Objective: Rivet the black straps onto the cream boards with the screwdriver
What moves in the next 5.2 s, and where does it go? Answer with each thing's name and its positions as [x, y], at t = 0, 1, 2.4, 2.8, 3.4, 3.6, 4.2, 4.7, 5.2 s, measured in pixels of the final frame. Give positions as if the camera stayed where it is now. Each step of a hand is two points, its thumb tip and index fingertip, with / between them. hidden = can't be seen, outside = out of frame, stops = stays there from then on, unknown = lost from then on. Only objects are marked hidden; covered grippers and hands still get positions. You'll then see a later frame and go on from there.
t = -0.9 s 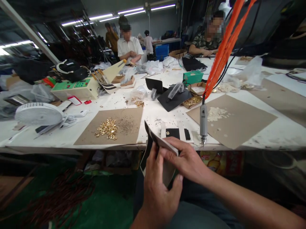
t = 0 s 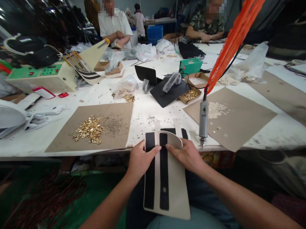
cream board with black straps: [166, 175] [168, 169] [166, 157] [167, 156] [167, 164] [167, 165] [170, 168] [167, 165] [166, 164]
left hand: [159, 147]/[155, 146] [158, 135]/[156, 135] [164, 135]/[160, 129] [164, 135]/[160, 129] [163, 139]/[161, 131] [164, 140]/[161, 133] [164, 141]/[161, 133] [164, 139]/[161, 132] [164, 138]/[161, 131]
right hand: [168, 145]/[168, 147] [165, 132]/[170, 136] [217, 118]/[214, 117] [212, 118]/[209, 118] [213, 117]/[213, 120] [211, 116]/[209, 118] [163, 134]/[164, 136] [197, 119]/[197, 120] [200, 117]/[199, 117]

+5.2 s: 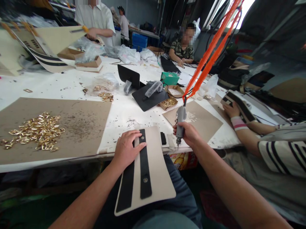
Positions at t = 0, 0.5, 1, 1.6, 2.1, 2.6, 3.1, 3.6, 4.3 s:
cream board with black straps: [144, 170] [146, 168] [148, 163] [145, 160] [147, 153] [146, 164] [148, 175] [147, 178] [145, 178]
silver electric screwdriver: [180, 125] [185, 112] [186, 102] [193, 101] [201, 94] [204, 94] [149, 109] [136, 112] [123, 113]
right hand: [178, 123]/[176, 123] [190, 106]/[183, 102] [189, 94]/[185, 94] [197, 91]/[190, 90] [207, 85]/[198, 82] [202, 85]/[198, 85] [141, 113]/[145, 119] [134, 118]/[140, 124] [131, 131]/[135, 131]

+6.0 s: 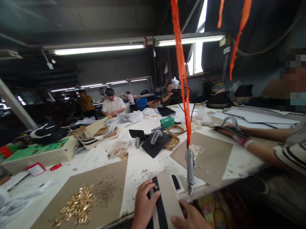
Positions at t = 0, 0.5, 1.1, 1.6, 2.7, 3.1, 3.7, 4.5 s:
cream board with black straps: [166, 205] [190, 190] [209, 117] hidden hidden hidden hidden hidden
black panel with plastic-wrapped handle: [155, 142] [155, 142] [155, 142] [154, 144] outside outside outside outside
small round washer: [156, 187] [169, 147] hidden hidden hidden hidden hidden hidden
right hand: [172, 217]/[171, 209] [202, 184]/[190, 183] [204, 128]/[203, 129] [149, 132]/[153, 135] outside/[81, 223] [87, 224]/[84, 224] [120, 184]/[119, 183] [157, 184]/[153, 186]

